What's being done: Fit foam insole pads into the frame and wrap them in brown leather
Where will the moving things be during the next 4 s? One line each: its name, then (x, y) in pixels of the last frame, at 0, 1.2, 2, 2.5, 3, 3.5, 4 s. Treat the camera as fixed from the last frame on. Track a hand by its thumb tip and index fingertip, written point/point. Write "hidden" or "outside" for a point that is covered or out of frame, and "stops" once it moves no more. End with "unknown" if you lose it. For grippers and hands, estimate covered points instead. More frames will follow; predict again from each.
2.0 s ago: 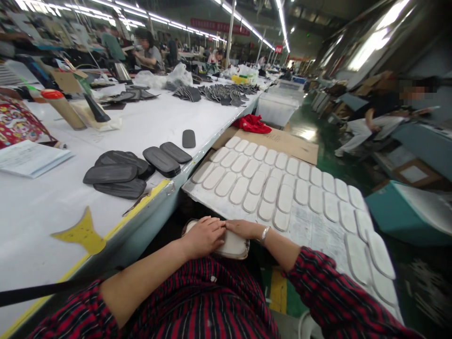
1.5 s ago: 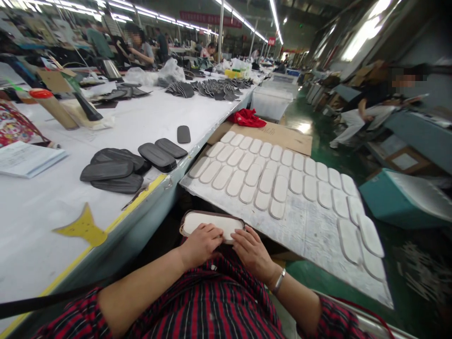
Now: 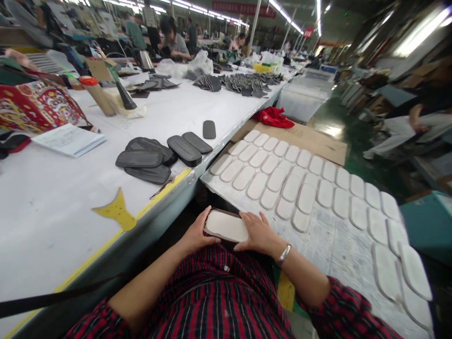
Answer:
yellow forked plastic tool: (117, 211) (117, 211) (102, 221) (259, 240) (279, 240) (277, 235) (276, 241)
brown leather bag with oval base frame: (226, 241) (239, 245) (228, 252) (221, 244) (221, 235) (222, 232) (223, 232)
white oval foam pad: (227, 226) (241, 232) (237, 239) (234, 233) (233, 225) stops
left hand: (219, 241)/(211, 207) (237, 249)/(238, 209) (116, 244)/(124, 227) (242, 285)/(261, 281) (257, 260)/(261, 226) (259, 260)/(261, 219) (260, 260)/(263, 224)
right hand: (235, 251)/(238, 213) (246, 255)/(241, 217) (223, 264)/(218, 234) (264, 237)/(254, 229) (276, 227)/(277, 239) (273, 221)/(275, 232) (272, 225)/(272, 236)

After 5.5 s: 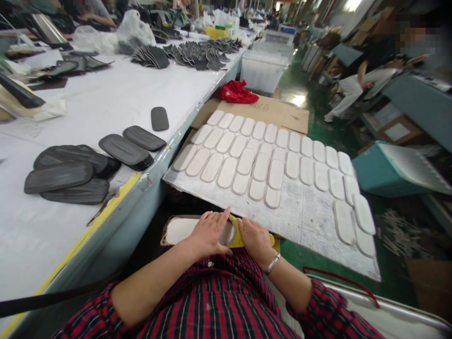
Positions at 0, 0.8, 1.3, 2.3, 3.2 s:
yellow forked plastic tool: (239, 235) (223, 216) (204, 216) (223, 225) (183, 254)
brown leather bag with oval base frame: (173, 247) (199, 253) (193, 251) (190, 258) (187, 264)
white oval foam pad: (191, 231) (199, 236) (196, 236) (191, 243) (184, 245)
left hand: (230, 254)/(231, 208) (143, 224)/(159, 215) (146, 223)/(173, 215) (156, 223)/(174, 221) (142, 221)/(172, 216)
right hand: (238, 221)/(240, 228) (205, 205)/(217, 211) (165, 211)/(180, 210) (190, 218)/(202, 220) (150, 268)/(152, 273)

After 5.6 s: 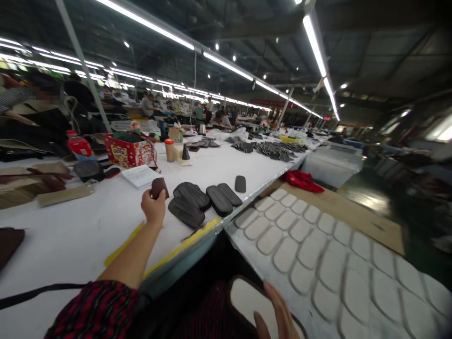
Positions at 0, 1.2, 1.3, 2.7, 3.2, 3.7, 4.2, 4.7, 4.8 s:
brown oval leather cover: (160, 188) (273, 315) (272, 313) (272, 313) (269, 311) (266, 312) (270, 314) (274, 311) (272, 311)
left hand: (168, 192)/(161, 191) (240, 284)/(230, 292) (239, 282)/(230, 291) (239, 282)/(229, 292) (240, 285)/(227, 292) (235, 286)/(222, 293) (241, 288)/(229, 295) (276, 329)/(285, 316) outside
right hand: (261, 316)/(269, 288) (297, 330)/outside (296, 329)/outside (302, 332)/outside (312, 338)/outside outside outside outside outside

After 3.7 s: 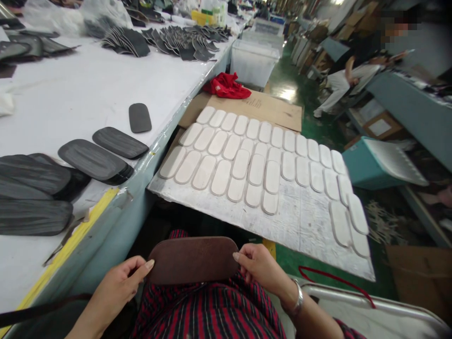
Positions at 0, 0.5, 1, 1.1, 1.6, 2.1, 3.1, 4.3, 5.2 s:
brown leather bag with oval base frame: hidden hidden hidden hidden (212, 286) (196, 278) (170, 295) (192, 289) (168, 300)
brown oval leather cover: (194, 260) (195, 262) (196, 262) (195, 261) (196, 261) (195, 260) (189, 267) (191, 264) (162, 265)
left hand: (152, 264)/(140, 278) (157, 265)/(145, 279) (196, 281)/(204, 263) (215, 289)/(228, 274) (221, 290)/(233, 277) (221, 291)/(230, 276) (163, 287)/(154, 254) (152, 272)/(162, 251) (125, 268)/(155, 250)
right hand: (235, 254)/(239, 266) (235, 257)/(242, 268) (236, 258)/(245, 267) (241, 255)/(245, 266) (241, 249)/(240, 243) (227, 247)/(230, 251) (161, 309)/(161, 257) (226, 289)/(222, 250) (169, 301)/(193, 242)

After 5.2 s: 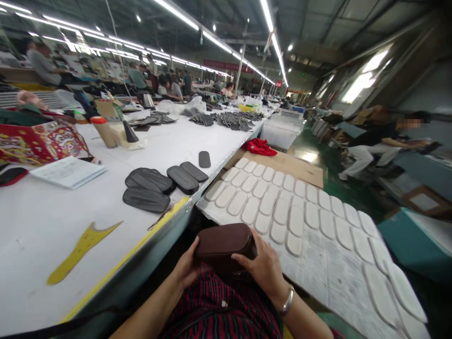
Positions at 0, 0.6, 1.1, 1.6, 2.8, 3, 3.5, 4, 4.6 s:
brown leather bag with oval base frame: (226, 266) (128, 324) hidden hidden hidden hidden hidden hidden hidden
brown oval leather cover: (225, 242) (170, 261) (171, 309) (199, 326) (182, 338) outside outside (201, 291) (199, 268)
left hand: (201, 239)/(211, 240) (158, 308)/(171, 274) (154, 330)/(151, 313) (177, 314)/(170, 313) (184, 271)/(205, 260) (191, 286)/(206, 273) (185, 300)/(199, 268) (220, 321)/(215, 308) (207, 291)/(198, 279)
right hand: (236, 255)/(249, 228) (194, 211)/(187, 198) (196, 248)/(164, 250) (224, 278)/(199, 248) (207, 292)/(197, 279) (209, 310)/(196, 310) (212, 302)/(197, 289) (207, 332)/outside (213, 271)/(218, 276)

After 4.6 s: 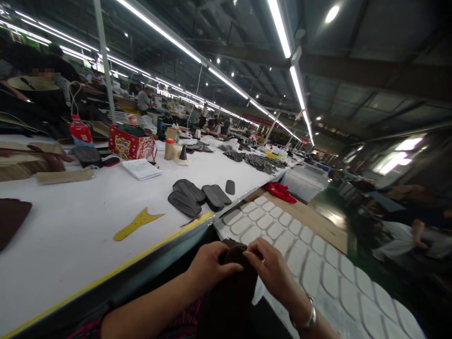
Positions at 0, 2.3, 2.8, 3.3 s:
flat brown leather bag: (12, 218) (12, 218) outside hidden
left hand: (240, 267)/(232, 261) (91, 203)/(76, 194) (7, 227)/outside (155, 181)/(145, 196)

